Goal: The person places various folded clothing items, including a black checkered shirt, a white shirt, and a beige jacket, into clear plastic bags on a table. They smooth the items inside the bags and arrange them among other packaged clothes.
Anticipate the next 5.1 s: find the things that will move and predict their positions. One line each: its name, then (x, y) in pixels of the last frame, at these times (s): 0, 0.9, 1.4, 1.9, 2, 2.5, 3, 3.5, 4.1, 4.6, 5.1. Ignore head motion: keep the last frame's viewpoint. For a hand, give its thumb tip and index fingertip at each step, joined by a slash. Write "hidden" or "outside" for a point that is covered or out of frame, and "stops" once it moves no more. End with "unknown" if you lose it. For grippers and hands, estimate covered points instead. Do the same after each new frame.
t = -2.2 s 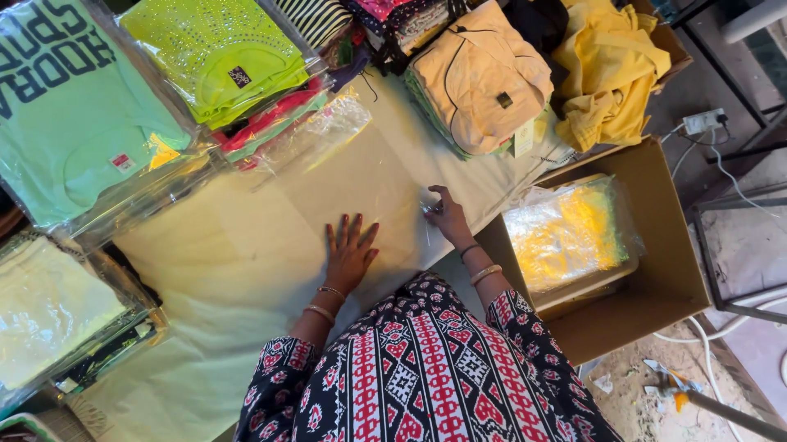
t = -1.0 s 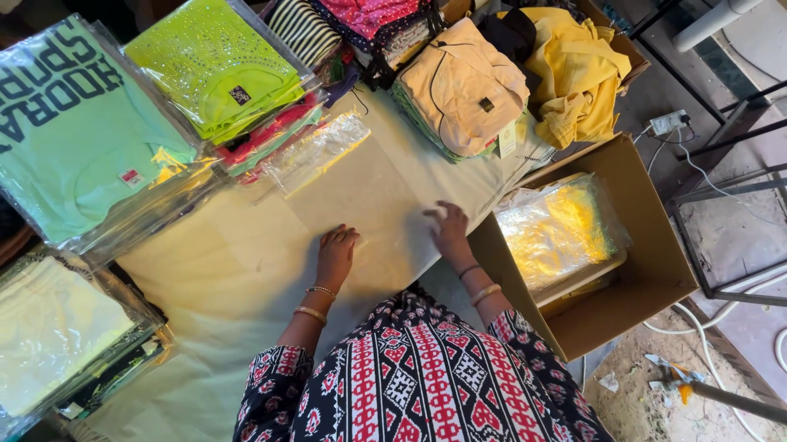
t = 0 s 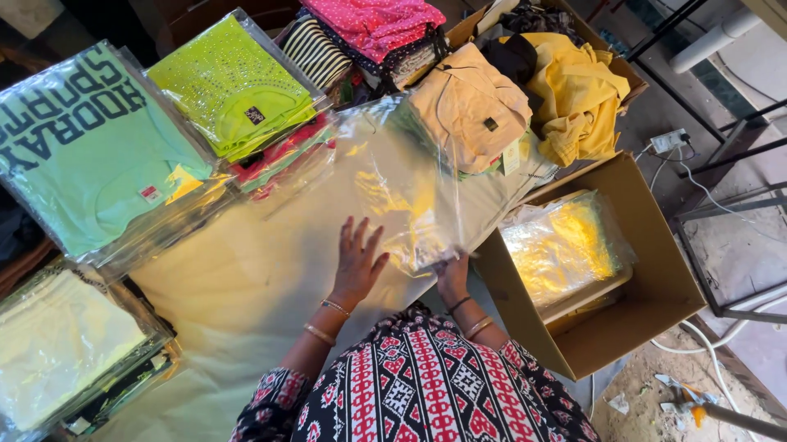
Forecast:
clear plastic bag: (400, 190) (420, 196) (431, 181) (407, 165) (407, 165) (407, 165) (407, 165) (407, 165) (407, 165) (407, 183) (409, 200)
folded peach shirt with black piping: (470, 108) (470, 108) (470, 108) (470, 108) (468, 110) (484, 113) (486, 116) (481, 116) (496, 78) (492, 98) (550, 157)
left hand: (388, 253)/(380, 226) (433, 250)/(423, 243) (444, 247)/(459, 216) (427, 205)/(431, 198) (419, 174)/(412, 155) (436, 124)/(437, 105) (451, 155)/(435, 142) (461, 139)/(444, 120) (454, 173)/(447, 156) (433, 242)/(427, 219) (444, 288)/(442, 248)
right hand: (450, 247)/(454, 246) (466, 274)/(465, 272) (522, 168)/(526, 159) (478, 83)/(496, 65) (473, 79)/(491, 65) (476, 90)/(486, 72) (495, 86)/(497, 68) (481, 97)/(479, 72) (501, 109)/(491, 74) (495, 123)/(480, 99) (552, 171)/(556, 149)

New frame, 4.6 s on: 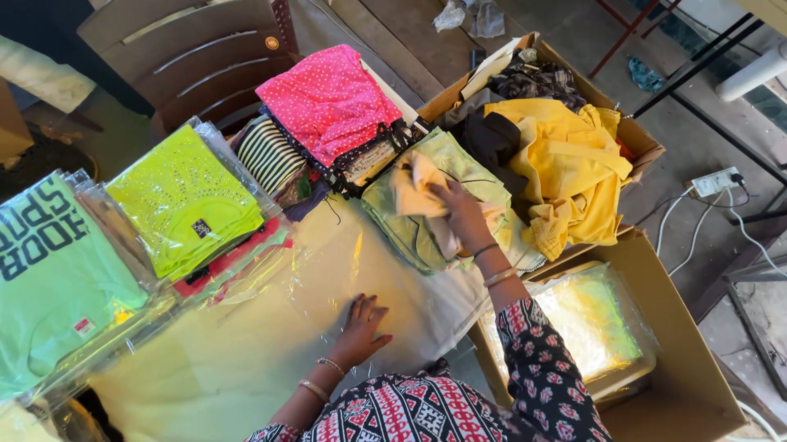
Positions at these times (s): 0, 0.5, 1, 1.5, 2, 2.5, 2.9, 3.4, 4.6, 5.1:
clear plastic bag: (350, 282) (356, 298) (358, 296) (346, 322) (350, 318) (339, 327) (336, 332) (343, 334) (328, 356) (318, 351)
folded peach shirt with black piping: (428, 196) (503, 257) (479, 379) (449, 397) (434, 415) (409, 413) (402, 395) (383, 326) (324, 365) (295, 407)
left hand: (390, 338)/(385, 309) (404, 387)/(404, 339) (398, 367)/(398, 347) (407, 403)/(397, 360) (394, 368)/(395, 358) (388, 366)/(392, 348) (399, 388)/(408, 366) (401, 415)/(419, 402) (409, 423)/(406, 412) (331, 361)/(315, 353)
right hand: (448, 209)/(428, 186) (521, 258)/(523, 232) (497, 382)/(495, 354) (481, 405)/(471, 372) (464, 420)/(457, 393) (442, 416)/(428, 390) (416, 393)/(409, 366) (400, 337)/(400, 317) (352, 347)/(342, 316) (344, 361)/(338, 327)

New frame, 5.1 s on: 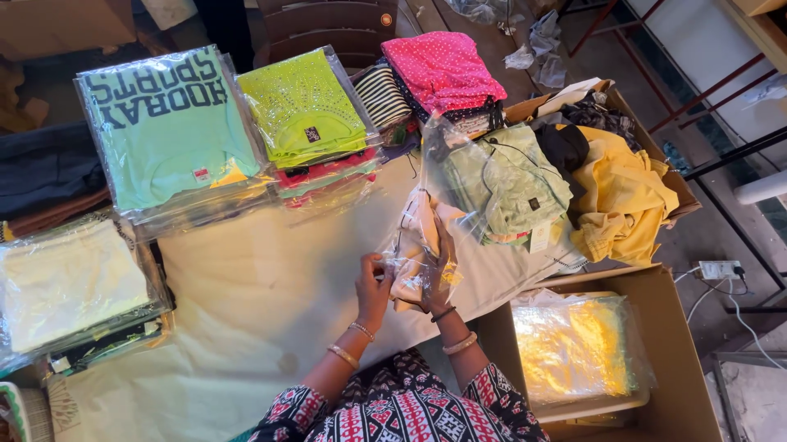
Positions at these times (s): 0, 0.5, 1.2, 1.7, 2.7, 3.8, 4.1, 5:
clear plastic bag: (422, 227) (426, 227) (380, 251) (379, 261) (376, 264) (377, 256) (376, 257) (370, 263)
folded peach shirt with black piping: (416, 246) (420, 248) (380, 255) (378, 254) (377, 257) (378, 240) (378, 244) (368, 246)
left hand: (391, 269)/(380, 258) (377, 259)/(375, 244) (389, 333)/(376, 308) (385, 337)/(371, 316) (381, 338)/(365, 316) (384, 340)/(381, 323) (385, 342)/(385, 325) (387, 350)/(385, 337)
right hand: (427, 253)/(438, 218) (428, 253)/(438, 227) (381, 255)/(394, 225) (394, 277)/(393, 260) (376, 294)/(379, 277) (375, 297)/(363, 274) (382, 302)/(372, 286) (333, 282)/(330, 251)

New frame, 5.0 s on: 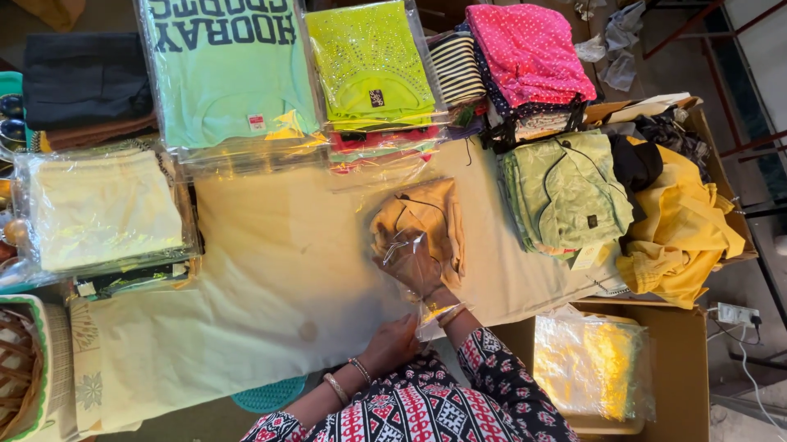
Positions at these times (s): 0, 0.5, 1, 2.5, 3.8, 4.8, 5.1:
folded peach shirt with black piping: (418, 231) (419, 234) (413, 233) (408, 233) (420, 243) (425, 250) (431, 248)
left hand: (415, 340)/(416, 326) (414, 341)/(418, 327) (408, 337)/(410, 327) (414, 347)/(410, 329) (415, 250)/(398, 219) (450, 184)/(441, 184) (447, 182)/(441, 181)
right hand: (374, 260)/(377, 228) (393, 222)/(400, 213) (370, 232)/(381, 217) (373, 236)/(375, 215) (454, 283)/(456, 258) (477, 266)/(469, 265) (485, 272)/(480, 271)

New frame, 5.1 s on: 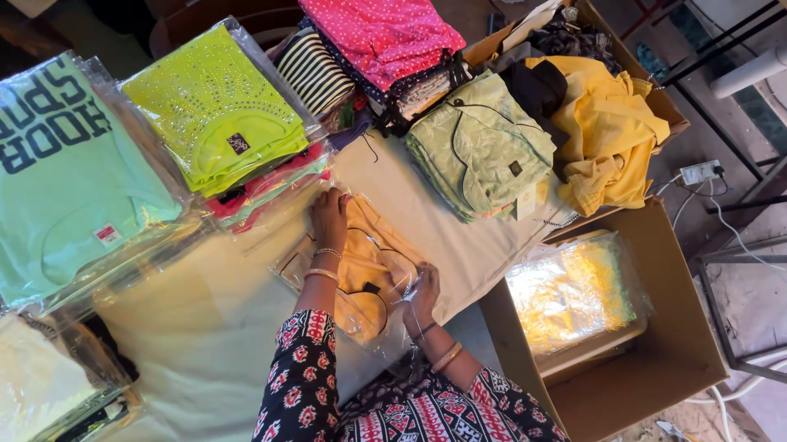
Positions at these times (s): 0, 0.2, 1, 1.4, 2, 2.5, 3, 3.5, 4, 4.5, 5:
clear plastic bag: (357, 273) (359, 276) (355, 278) (362, 277) (337, 268) (339, 273) (342, 270) (341, 275) (338, 280) stops
folded peach shirt with black piping: (359, 266) (362, 270) (355, 272) (358, 269) (331, 259) (332, 262) (336, 259) (334, 264) (331, 269) stops
left hand: (346, 197)/(340, 198) (343, 198)/(333, 195) (363, 297)/(339, 260) (380, 354)/(383, 328) (322, 324)/(312, 308) (348, 346)/(336, 315) (379, 376)/(380, 348) (371, 361)/(370, 351) (367, 368)/(362, 365) (368, 370)/(364, 362) (367, 372)/(363, 371)
right hand: (422, 265)/(418, 266) (424, 270)/(421, 266) (408, 303)/(424, 279) (456, 328)/(456, 330) (388, 267)/(392, 240) (400, 305)/(393, 281) (432, 338)/(433, 331) (395, 377)/(391, 367) (381, 373)/(371, 356) (343, 330)/(357, 310) (348, 340)/(340, 319)

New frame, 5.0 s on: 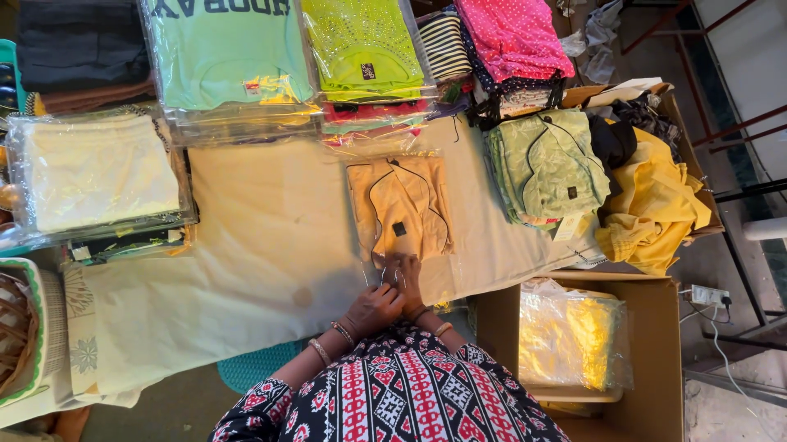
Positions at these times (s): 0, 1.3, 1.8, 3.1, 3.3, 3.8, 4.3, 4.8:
left hand: (398, 307)/(395, 304) (395, 280)/(391, 254) (384, 279)/(386, 260) (391, 275)/(396, 242) (381, 280)/(365, 242) (374, 282)/(369, 283) (353, 254)/(350, 254) (339, 270)/(342, 264)
right hand: (386, 277)/(387, 256) (421, 263)/(431, 243) (436, 262)/(436, 246) (413, 303)/(413, 274) (450, 316)/(449, 316) (454, 269)/(461, 259) (461, 260)/(461, 257) (460, 274)/(464, 273)

